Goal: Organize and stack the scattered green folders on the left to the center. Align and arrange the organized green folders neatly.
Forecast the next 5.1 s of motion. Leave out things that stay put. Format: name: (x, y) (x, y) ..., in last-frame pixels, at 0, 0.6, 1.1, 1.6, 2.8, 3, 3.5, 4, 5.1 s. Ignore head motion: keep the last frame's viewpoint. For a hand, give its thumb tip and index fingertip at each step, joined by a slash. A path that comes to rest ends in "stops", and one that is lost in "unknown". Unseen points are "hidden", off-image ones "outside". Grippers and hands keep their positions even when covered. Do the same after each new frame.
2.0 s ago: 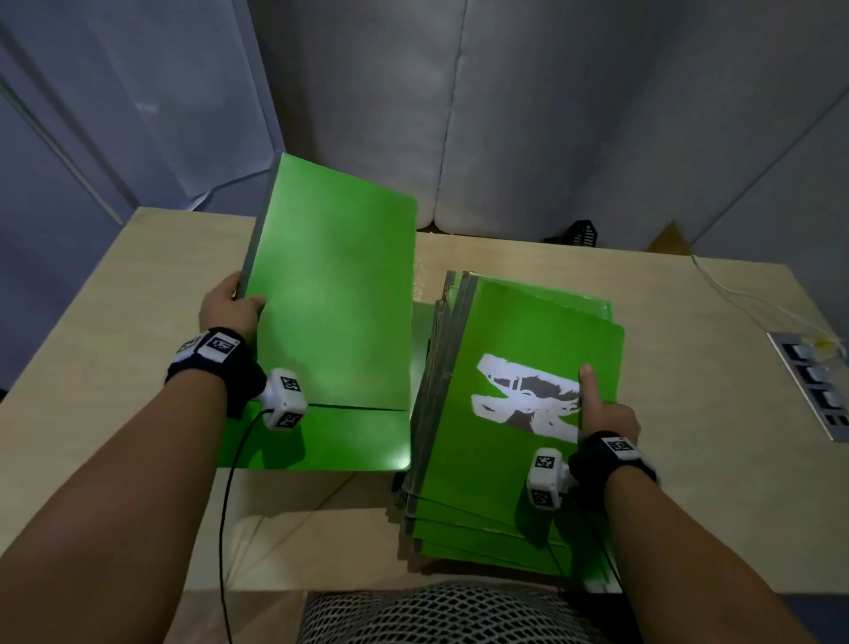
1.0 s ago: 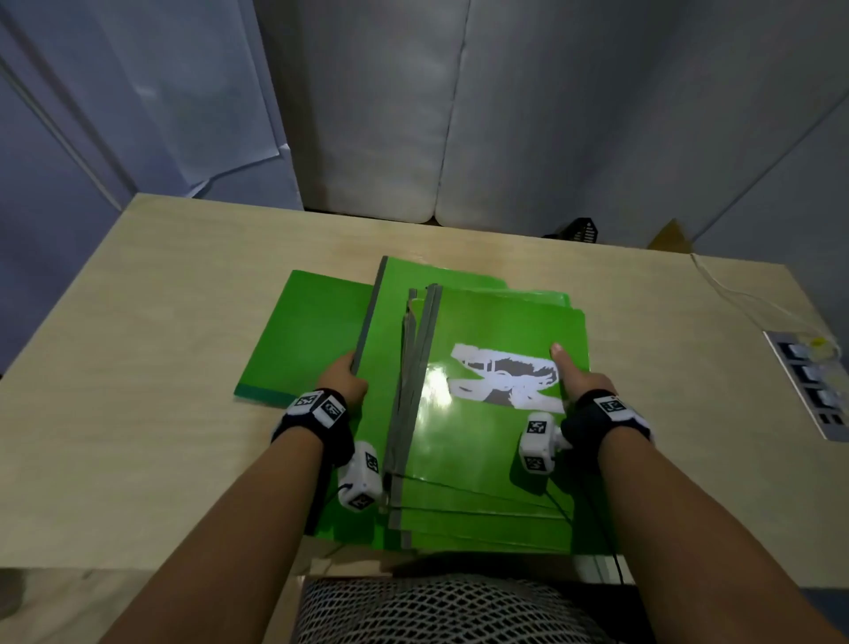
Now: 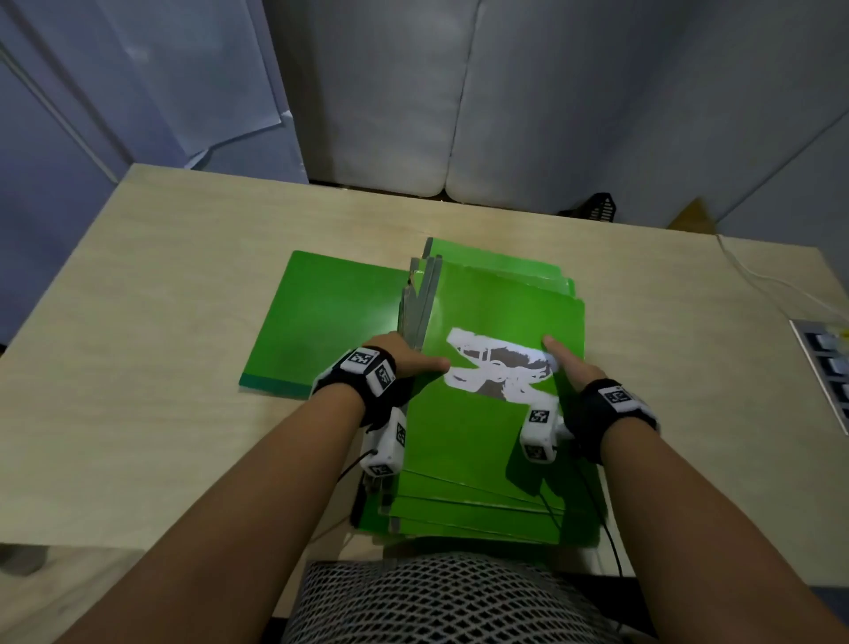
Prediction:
stack of green folders with torn white label: (491, 392) (486, 400) (487, 397) (497, 395) (492, 391) (481, 391) (462, 384) (545, 216) (547, 232)
green folder with dark green spine: (329, 321) (338, 327) (335, 321) (343, 274) (378, 364) (373, 365) hidden hidden hidden
left hand: (454, 363)/(406, 355) (321, 350)/(287, 353) (307, 351)/(306, 363) (285, 284)/(255, 277) (374, 336)/(353, 318) (397, 313)/(365, 323) (419, 364)/(400, 335) (471, 237)/(443, 182) (463, 108)/(471, 98)
right hand: (538, 337)/(558, 373) (540, 356)/(553, 396) (540, 360)/(557, 391) (554, 359)/(572, 384) (561, 343)/(579, 381) (549, 342)/(566, 376) (511, 325)/(540, 354) (606, 211)/(627, 220) (701, 119)/(722, 144)

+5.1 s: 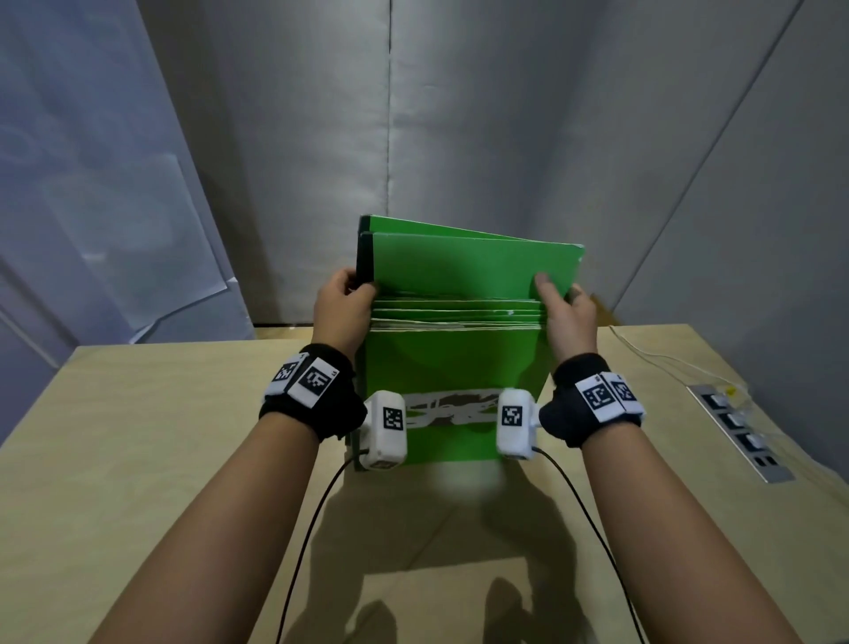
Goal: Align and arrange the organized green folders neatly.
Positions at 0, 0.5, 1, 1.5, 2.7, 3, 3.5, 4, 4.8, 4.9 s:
stack of green folders with torn white label: (458, 361) (460, 362) (459, 362) (456, 364) (451, 359) (456, 363) (455, 352) (408, 408) (395, 424) (394, 424)
left hand: (373, 283)/(378, 275) (399, 272)/(396, 255) (379, 203)/(399, 247) (369, 218)/(388, 258) (386, 402)/(378, 367) (395, 404)/(387, 364) (390, 421)/(374, 384) (367, 444)/(343, 444) (352, 457)/(317, 461) (354, 457)/(318, 459)
right hand: (540, 272)/(565, 279) (541, 261)/(556, 272) (558, 241)/(546, 257) (553, 231)/(533, 263) (501, 414)/(519, 383) (500, 421)/(542, 392) (489, 414)/(521, 395) (447, 421)/(466, 419) (436, 434)/(466, 436) (434, 435)/(469, 438)

